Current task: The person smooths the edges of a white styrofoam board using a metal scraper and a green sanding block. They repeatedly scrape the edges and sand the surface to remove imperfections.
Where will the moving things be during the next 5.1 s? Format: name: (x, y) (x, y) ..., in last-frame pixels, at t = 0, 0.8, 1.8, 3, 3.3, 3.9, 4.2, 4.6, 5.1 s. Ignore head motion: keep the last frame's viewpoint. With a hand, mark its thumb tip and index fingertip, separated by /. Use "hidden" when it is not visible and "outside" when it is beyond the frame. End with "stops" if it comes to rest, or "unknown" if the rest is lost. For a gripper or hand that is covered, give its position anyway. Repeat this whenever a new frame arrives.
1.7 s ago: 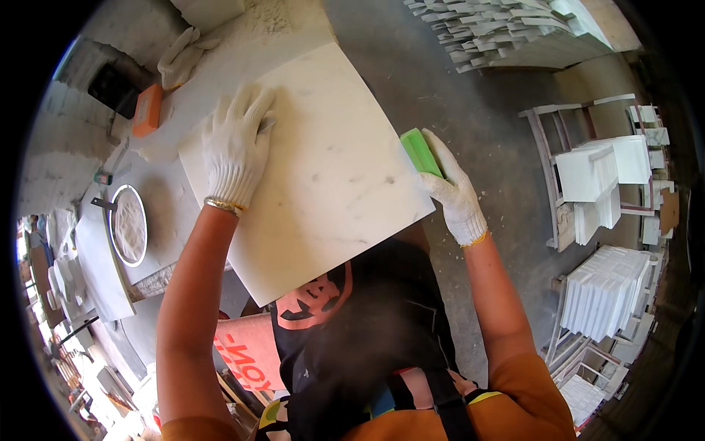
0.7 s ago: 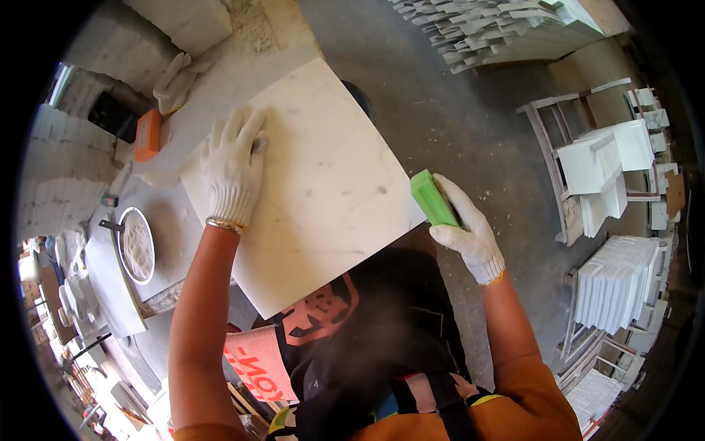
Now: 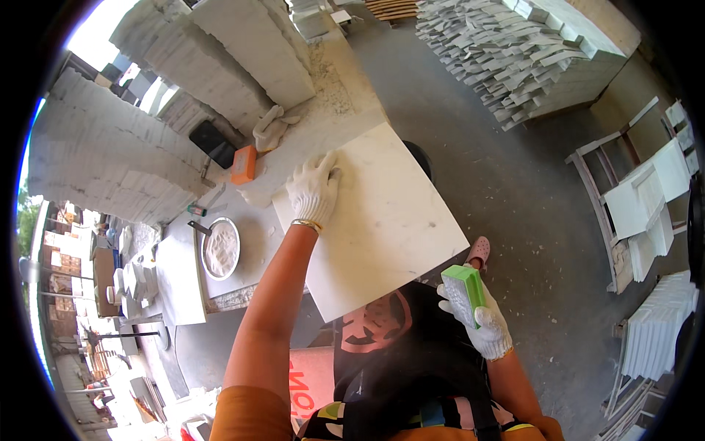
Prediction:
white square marbled board: (370, 220) (389, 232) (394, 231) stops
green sanding block: (464, 293) (463, 244) (489, 183) (487, 171) (493, 191) (485, 173) (488, 177) (480, 199) (486, 178)
thin metal scraper blade: (334, 199) (328, 217) (359, 187) stops
left hand: (336, 172)/(334, 157) (329, 215)/(322, 203) (356, 186)/(362, 160) stops
right hand: (479, 310)/(459, 266) (467, 254)/(458, 224) (481, 183)/(506, 169) (489, 164)/(495, 157) (492, 183)/(498, 173) (484, 178)/(491, 170) (479, 182)/(500, 167) (470, 206)/(495, 177) (475, 189)/(500, 165)

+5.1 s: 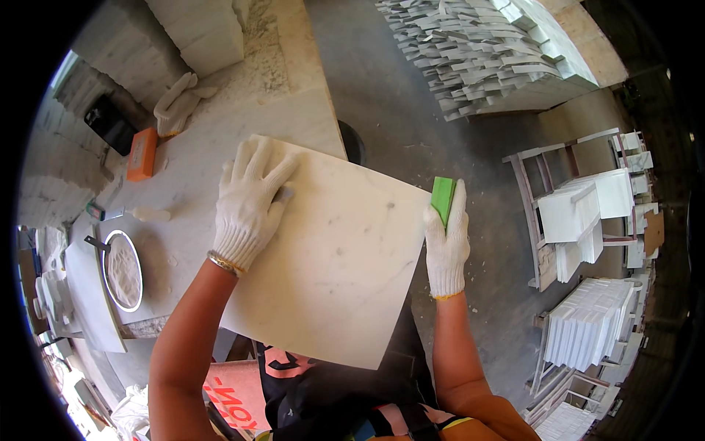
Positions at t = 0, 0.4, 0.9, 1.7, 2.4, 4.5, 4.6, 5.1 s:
white square marbled board: (325, 254) (324, 254) (324, 254) (324, 254) (326, 256) (318, 256) (314, 253) (305, 250)
green sanding block: (442, 200) (443, 209) (445, 187) (442, 210) (430, 231) (319, 230) stops
thin metal scraper blade: (283, 194) (283, 194) (282, 194) (280, 195) (279, 192) (267, 189) (264, 187) hidden
right hand: (429, 212)/(461, 186) (445, 211)/(441, 194) (442, 202)/(454, 182) (436, 215)/(451, 195) (414, 238)/(452, 207) (436, 220)/(422, 194) (431, 227)/(421, 199) (415, 222)/(421, 192)

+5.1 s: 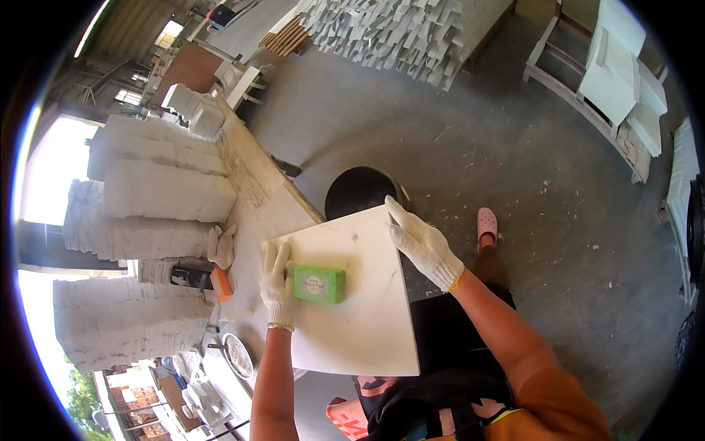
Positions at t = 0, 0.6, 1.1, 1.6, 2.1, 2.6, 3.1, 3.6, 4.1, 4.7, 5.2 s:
thin metal scraper blade: hidden hidden hidden hidden hidden (399, 220) (441, 322) (402, 292) (450, 312) (479, 290) (467, 279)
left hand: (290, 266)/(285, 247) (285, 270)/(279, 250) (286, 317)/(273, 298) (361, 367)/(353, 338) (368, 371)/(361, 339) (344, 358)/(324, 338) (346, 357)/(328, 337) (347, 365)/(330, 346) (366, 369)/(348, 348) (439, 302)/(424, 273) (425, 382)/(417, 353)
right hand: (391, 235)/(391, 203) (399, 220)/(388, 210) (444, 276)/(433, 289) (371, 373)/(365, 354) (385, 372)/(380, 362) (418, 231)/(409, 215) (458, 335)/(447, 315) (424, 299)/(414, 285) (463, 333)/(458, 306) (480, 304)/(478, 288) (469, 294)/(466, 283)

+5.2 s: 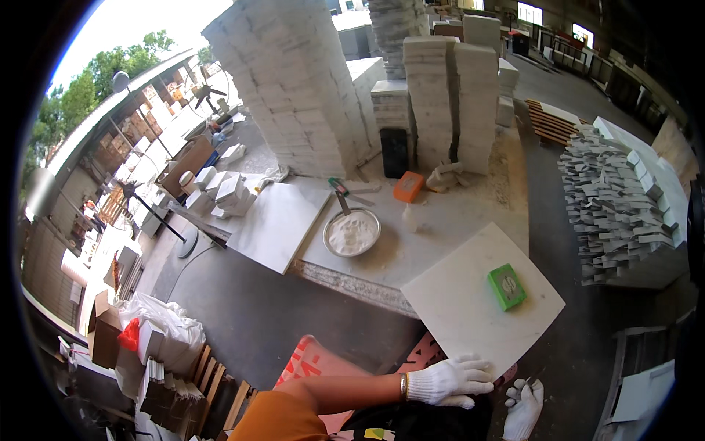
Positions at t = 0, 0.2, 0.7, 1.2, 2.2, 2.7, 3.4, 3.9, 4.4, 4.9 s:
thin metal scraper blade: (534, 376) (510, 375) (520, 365) (517, 383) (504, 387) (502, 385) (513, 388) (440, 375) hidden hidden
left hand: (466, 407)/(488, 384) (446, 379)/(475, 349) (457, 364)/(479, 341) (459, 357)/(480, 338) (435, 365)/(439, 327) (468, 386)/(478, 347) (394, 306)/(390, 279) (427, 368)/(438, 354) (410, 298)/(412, 284) (415, 323)/(416, 316)
right hand: (527, 385)/(528, 378) (519, 380)/(517, 377) (518, 375)/(511, 375) (517, 387)/(512, 386) (504, 395)/(497, 396) (502, 393)/(497, 392) (513, 391)/(508, 389) (449, 390)/(461, 366) (496, 386)/(521, 370) (521, 370)/(528, 357)

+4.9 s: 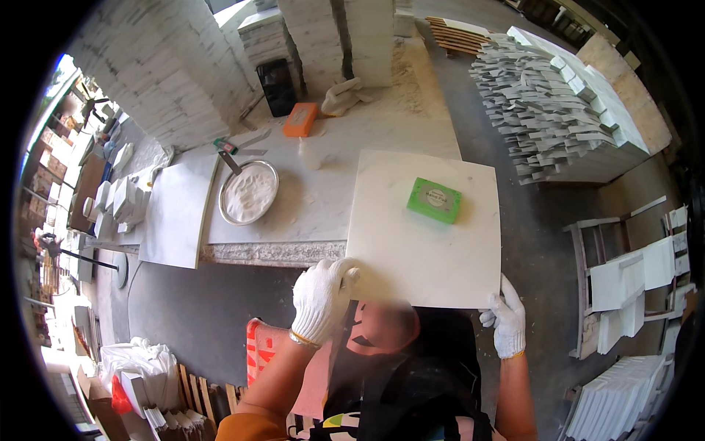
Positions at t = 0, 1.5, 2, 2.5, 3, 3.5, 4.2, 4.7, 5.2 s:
white square marbled board: (424, 229) (421, 237) (420, 240) stops
green sanding block: (434, 201) (392, 223) (518, 274) (498, 238) (487, 272) (487, 283) (487, 284) (485, 290) (481, 304)
thin metal scraper blade: hidden hidden (381, 198) (389, 190) (385, 196) (386, 197) (392, 195) (393, 194) (391, 185)
left hand: (353, 273)/(351, 264) (338, 256)/(347, 235) (382, 194)/(388, 176) (394, 185)/(401, 165) (391, 186)/(397, 167) (391, 187)/(396, 169) (392, 190)/(401, 167) (395, 189)/(402, 167) (397, 180)/(404, 162)
right hand: (492, 292)/(494, 275) (386, 244)/(382, 204) (519, 266)/(531, 246) (485, 245)/(510, 218) (473, 283)/(497, 249) (470, 295)/(490, 259) (471, 297)/(492, 263) (470, 298)/(493, 265) (466, 312)/(495, 281)

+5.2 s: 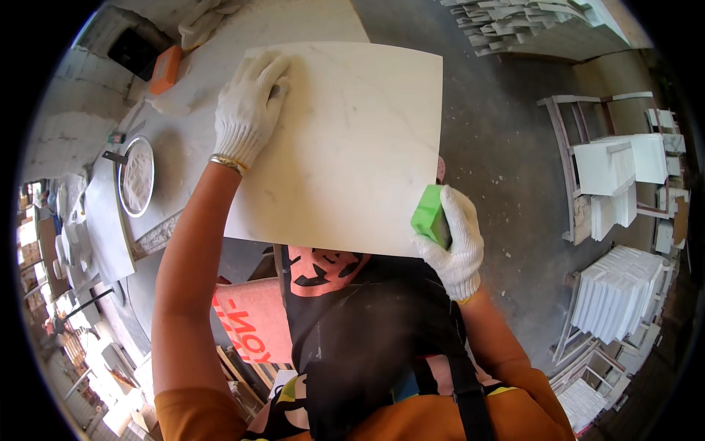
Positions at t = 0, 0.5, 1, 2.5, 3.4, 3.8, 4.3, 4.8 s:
white square marbled board: (339, 147) (336, 145) (336, 145) (333, 136) (343, 137) (347, 134) stops
green sanding block: (431, 216) (439, 160) (436, 165) (479, 174) (461, 163) (447, 103) stops
thin metal scraper blade: (275, 90) (271, 89) (269, 90) (290, 101) (307, 90) stops
left hand: (282, 82)/(286, 58) (277, 81)/(284, 59) (284, 79)/(283, 58) (288, 96)/(292, 65) (307, 84)/(318, 57) (311, 77)/(322, 51) (309, 81)/(322, 52) (312, 75)/(319, 50)
right hand: (415, 227)/(444, 182) (420, 181)/(453, 138) (417, 192)/(448, 144) (492, 170)/(473, 134) (452, 197)/(464, 147) (436, 120)/(448, 83) (433, 114)/(451, 74) (435, 115)/(452, 77)

